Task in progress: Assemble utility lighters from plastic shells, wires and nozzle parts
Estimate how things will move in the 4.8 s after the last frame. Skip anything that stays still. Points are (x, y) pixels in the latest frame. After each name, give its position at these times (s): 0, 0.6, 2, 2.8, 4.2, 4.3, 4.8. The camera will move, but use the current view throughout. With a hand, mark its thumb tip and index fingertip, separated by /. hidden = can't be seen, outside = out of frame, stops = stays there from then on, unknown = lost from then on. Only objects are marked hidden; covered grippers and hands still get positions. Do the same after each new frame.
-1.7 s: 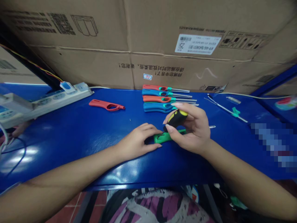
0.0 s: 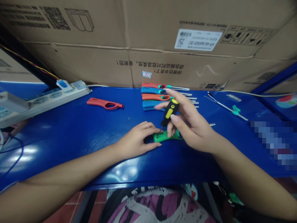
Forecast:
green utility lighter: (168, 136) (169, 136) (169, 135) (168, 137) (170, 135) (169, 135) (163, 139)
black and yellow screwdriver: (169, 114) (170, 115) (169, 118) (173, 123) (170, 120) (170, 120) (173, 125)
right hand: (172, 119)/(165, 93) (172, 120)/(166, 92) (173, 119)/(162, 102) (168, 129)/(163, 111) (176, 124)/(161, 106) (174, 123)/(161, 108) (164, 133)/(160, 115)

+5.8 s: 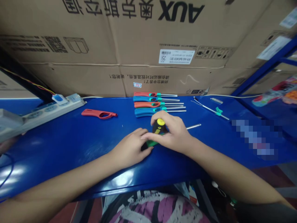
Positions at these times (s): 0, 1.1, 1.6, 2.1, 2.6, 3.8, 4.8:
green utility lighter: (153, 142) (152, 92) stops
black and yellow screwdriver: (159, 128) (194, 98) (185, 102) hidden hidden hidden (189, 108)
red plastic shell half: (99, 114) (99, 114) (99, 114) (99, 114) (99, 114) (97, 119) (155, 129)
left hand: (152, 146)/(153, 141) (146, 94)/(142, 90) (143, 92)/(141, 87) (145, 92)/(142, 88) (145, 92)/(143, 87) (87, 124)/(97, 119) (145, 137)/(149, 127)
right hand: (143, 135)/(151, 127) (190, 97)/(187, 100) (185, 105)/(183, 103) (185, 105)/(178, 101) (175, 109)/(168, 107) (170, 111)/(164, 108) (164, 136)/(168, 135)

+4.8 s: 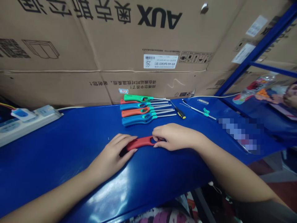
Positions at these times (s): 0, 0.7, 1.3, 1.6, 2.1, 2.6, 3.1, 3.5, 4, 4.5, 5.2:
red plastic shell half: (144, 142) (148, 154) (145, 152) (144, 151) (139, 150) (139, 149) (139, 149) (140, 148) (140, 146) (139, 148) (139, 149)
red plastic shell half: (144, 146) (141, 138) (136, 135) stops
metal nozzle tube with wires: (200, 112) (200, 112) (193, 108) (194, 105) (177, 110) (155, 134) (153, 143) (160, 148) stops
left hand: (135, 150)/(138, 138) (133, 146)/(133, 131) (131, 152)/(139, 143) (129, 150)/(134, 146) (123, 148)/(128, 146) (125, 134)/(132, 138) (129, 144)/(131, 140) (136, 151)/(143, 145) (135, 149)/(141, 145) stops
right hand: (156, 147)/(159, 144) (157, 143)/(163, 145) (193, 110)/(195, 106) (194, 108)/(196, 106) (170, 108)/(171, 108) (154, 133)/(155, 134) (155, 142)/(154, 142) (164, 148)/(163, 150) (163, 144)/(164, 146) (164, 146)/(165, 150) (167, 147)/(166, 151)

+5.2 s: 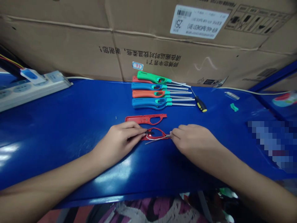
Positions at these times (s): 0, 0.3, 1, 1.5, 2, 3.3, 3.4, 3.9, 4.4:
red plastic shell half: (148, 136) (149, 136) (148, 136) (149, 138) (143, 141) (148, 135) (147, 135) (147, 135) (150, 135)
left hand: (144, 134)/(149, 133) (145, 133)/(151, 132) (143, 138)/(146, 133) (143, 144)/(150, 135) (145, 145)/(151, 131) (144, 145)/(154, 140) (144, 145)/(154, 139) (144, 145)/(156, 140) (141, 149)/(153, 138)
right hand: (179, 139)/(176, 143) (179, 140)/(174, 143) (180, 140)/(175, 144) (169, 140)/(170, 140) (157, 135)/(158, 140) (163, 136)/(162, 139) (163, 136)/(163, 139) (163, 135)/(163, 137) (165, 134)/(162, 137)

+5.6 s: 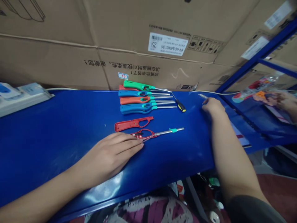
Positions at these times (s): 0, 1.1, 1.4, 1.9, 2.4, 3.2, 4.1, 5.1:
red plastic shell half: (139, 136) (140, 134) (140, 135) (141, 136) (137, 138) (132, 142) (137, 139) (136, 142)
teal plastic trigger: hidden (159, 123) (159, 123) (159, 123) (145, 134) (142, 138) stops
left hand: (132, 153)/(147, 145) (133, 143)/(140, 137) (134, 144)/(141, 136) (134, 143)/(141, 136) (133, 144)/(140, 137) (133, 146)/(138, 139) (131, 147)/(145, 138) (128, 147)/(140, 138)

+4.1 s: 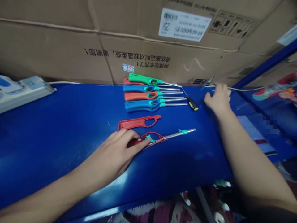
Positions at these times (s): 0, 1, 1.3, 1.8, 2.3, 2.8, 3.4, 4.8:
red plastic shell half: (143, 141) (143, 146) (139, 146) (136, 149) stops
small clear gas tank: hidden (214, 96) (216, 91) (148, 154) (145, 151) (145, 149) (135, 137) (141, 142)
left hand: (136, 149)/(152, 141) (134, 151)/(146, 140) (133, 149)/(143, 137) (147, 158)/(152, 148) (144, 155)/(148, 155) (143, 148)/(148, 154) (137, 135)/(136, 147) (141, 143)/(146, 147)
right hand: (206, 94)/(212, 84) (207, 95)/(213, 92) (209, 89)/(210, 89) (152, 154)/(146, 150) (150, 146)/(149, 147) (156, 145)/(146, 144) (151, 143)/(150, 145) (150, 141)/(151, 142)

